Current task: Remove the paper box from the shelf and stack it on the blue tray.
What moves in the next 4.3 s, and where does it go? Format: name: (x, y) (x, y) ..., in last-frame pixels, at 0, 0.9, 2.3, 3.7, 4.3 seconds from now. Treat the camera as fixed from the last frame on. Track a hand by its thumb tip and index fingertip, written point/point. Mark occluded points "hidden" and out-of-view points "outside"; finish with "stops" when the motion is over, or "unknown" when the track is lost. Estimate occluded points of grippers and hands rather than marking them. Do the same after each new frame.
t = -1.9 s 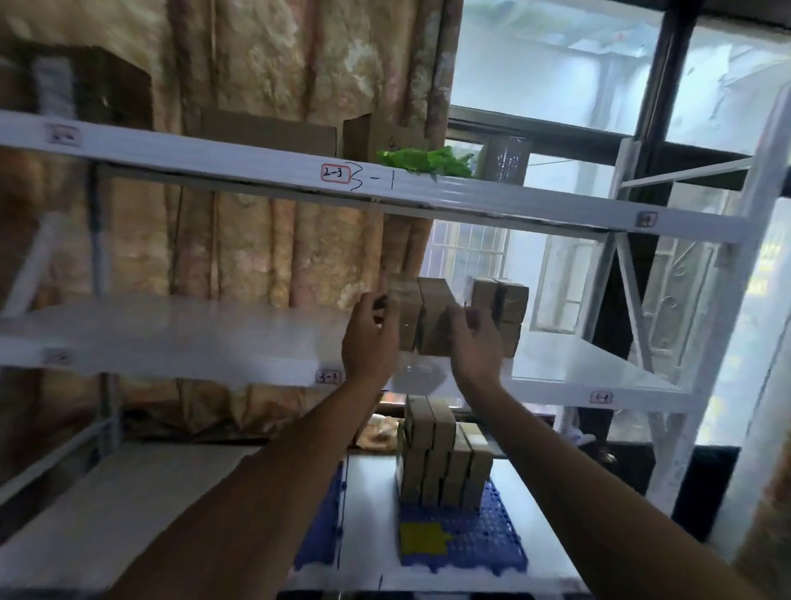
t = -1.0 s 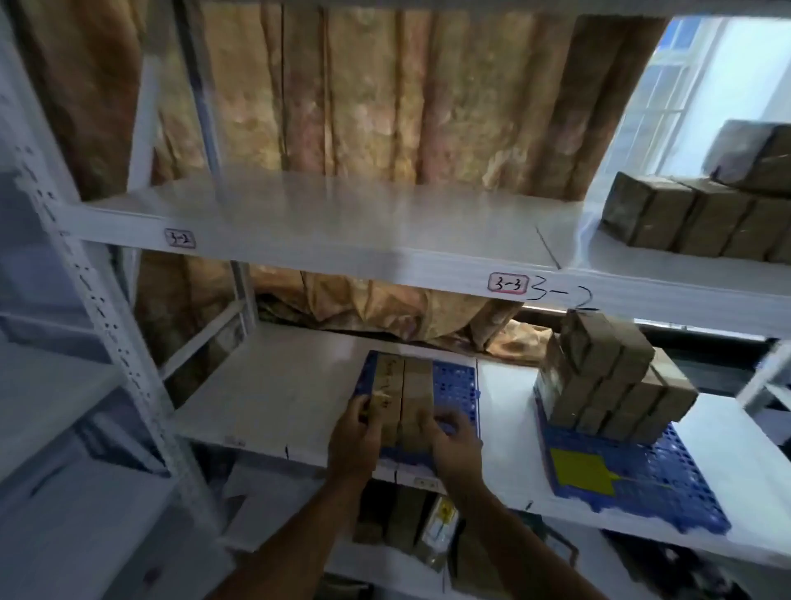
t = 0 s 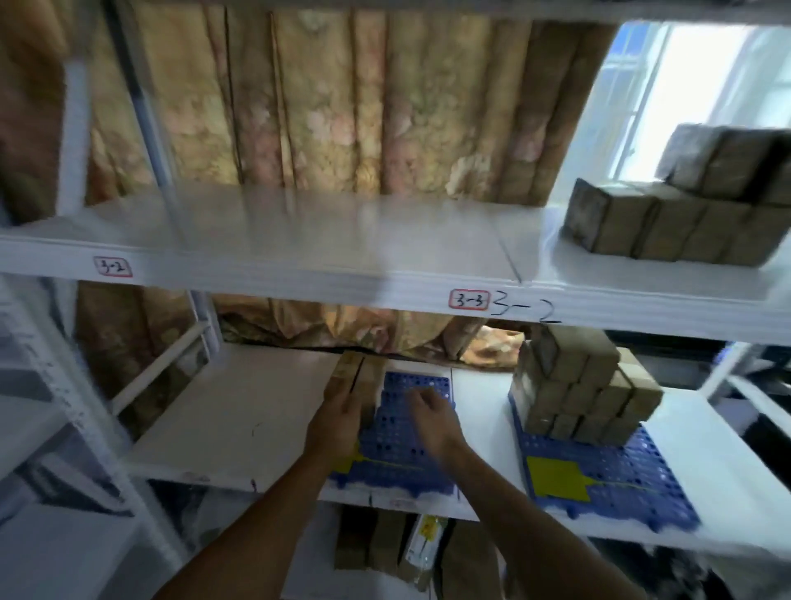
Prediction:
pair of brown paper boxes: (729, 162) (729, 162) (732, 385) (359, 367) (355, 363)
left hand: (356, 392)/(357, 391) outside outside/(764, 406) (335, 357)/(329, 351) (517, 380)/(527, 389)
right hand: (411, 392)/(410, 410) outside outside (366, 387)/(378, 378) (574, 408)/(544, 402)

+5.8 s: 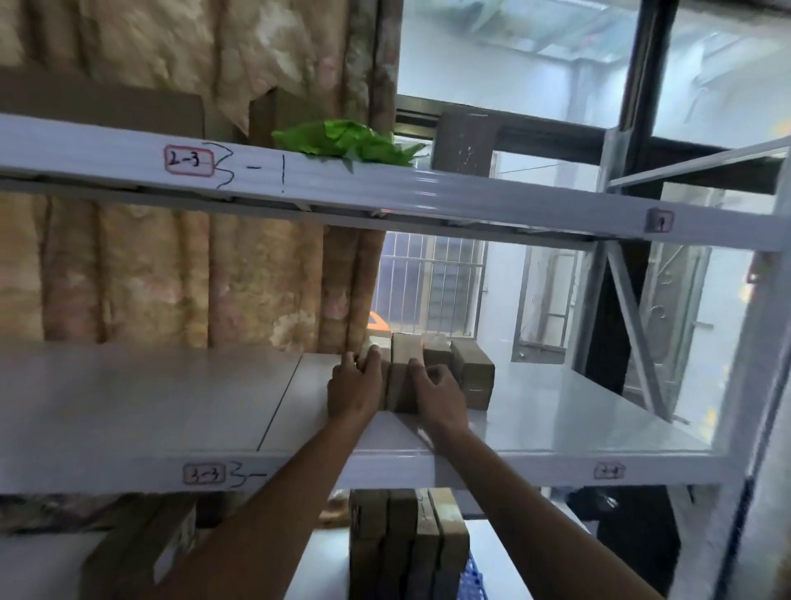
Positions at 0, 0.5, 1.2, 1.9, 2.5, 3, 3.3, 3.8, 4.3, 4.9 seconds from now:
pair of brown paper boxes: (392, 370) (336, 494) outside (194, 582) outside stops
pair of brown paper boxes: (459, 369) (459, 369) (459, 369) (459, 369) (459, 369) (459, 369) (459, 369) (451, 362) (465, 401) outside
left hand: (375, 348)/(362, 357) (301, 594)/(277, 527) outside outside outside/(286, 588) (460, 447)/(455, 420) (441, 364)/(426, 342) (450, 365)/(439, 346) (461, 424)/(445, 394) outside
right hand: (415, 357)/(414, 375) (393, 561)/(398, 544) outside (210, 591)/(215, 599) outside (529, 480)/(524, 470) (484, 408)/(520, 377) (471, 381)/(472, 358) (492, 436)/(508, 418) outside

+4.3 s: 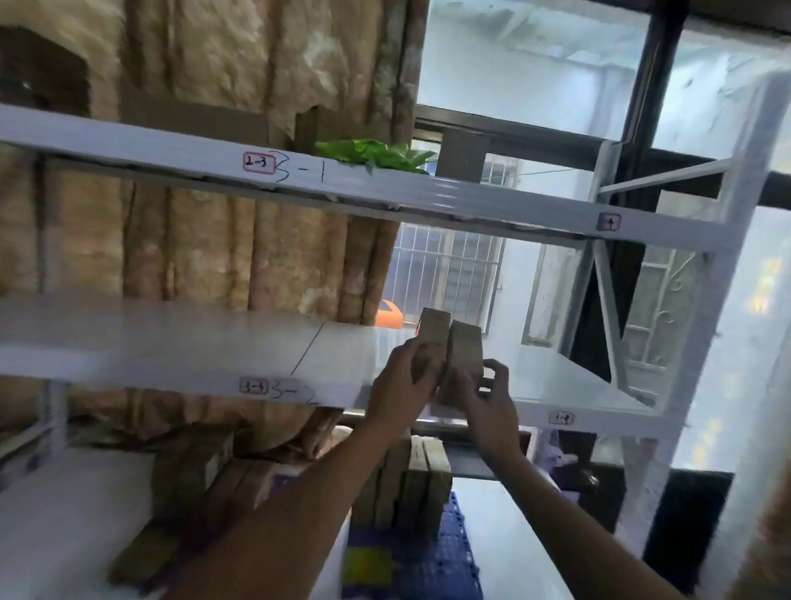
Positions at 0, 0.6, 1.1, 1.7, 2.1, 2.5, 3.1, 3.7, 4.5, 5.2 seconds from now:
pair of brown paper boxes: (447, 355) (305, 526) (240, 480) (232, 464) (244, 467) (249, 470) (247, 475) stops
left hand: (438, 363)/(430, 345) (262, 550)/(263, 536) (206, 483)/(207, 477) (195, 489)/(196, 468) (150, 465)/(156, 470) (144, 477)/(163, 485) (153, 489)/(168, 484) (168, 522)/(182, 508) (346, 474)/(352, 473) (346, 475)/(360, 476)
right hand: (461, 373)/(476, 364) (301, 571)/(329, 549) (230, 489)/(252, 481) (238, 466)/(257, 464) (263, 468)/(256, 473) (272, 479)/(266, 489) (271, 490)/(260, 499) (290, 506)/(285, 515) (442, 517)/(426, 523) (450, 481)/(442, 484)

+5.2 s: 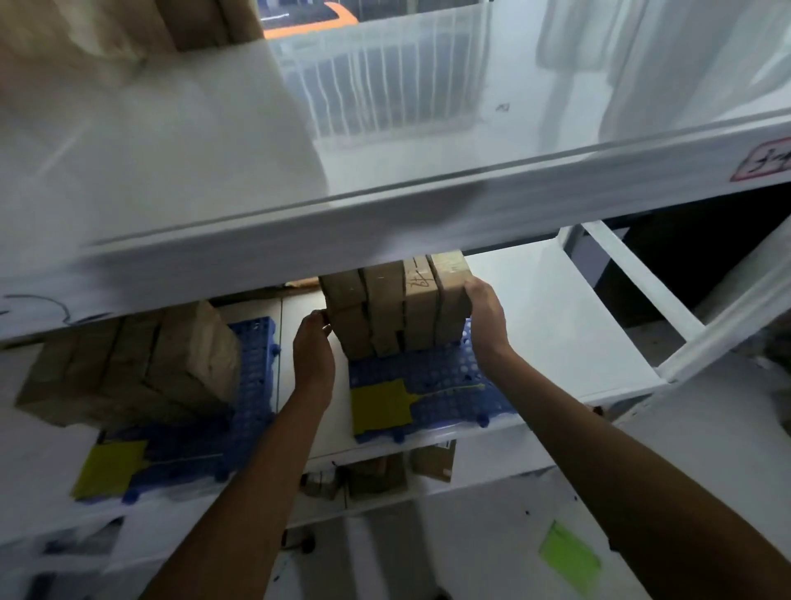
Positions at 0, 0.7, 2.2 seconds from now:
left hand: (316, 316)/(337, 312) (307, 317)/(316, 312) (198, 477)/(230, 468)
right hand: (471, 286)/(459, 288) (498, 298)/(483, 304) (255, 434)/(261, 426)

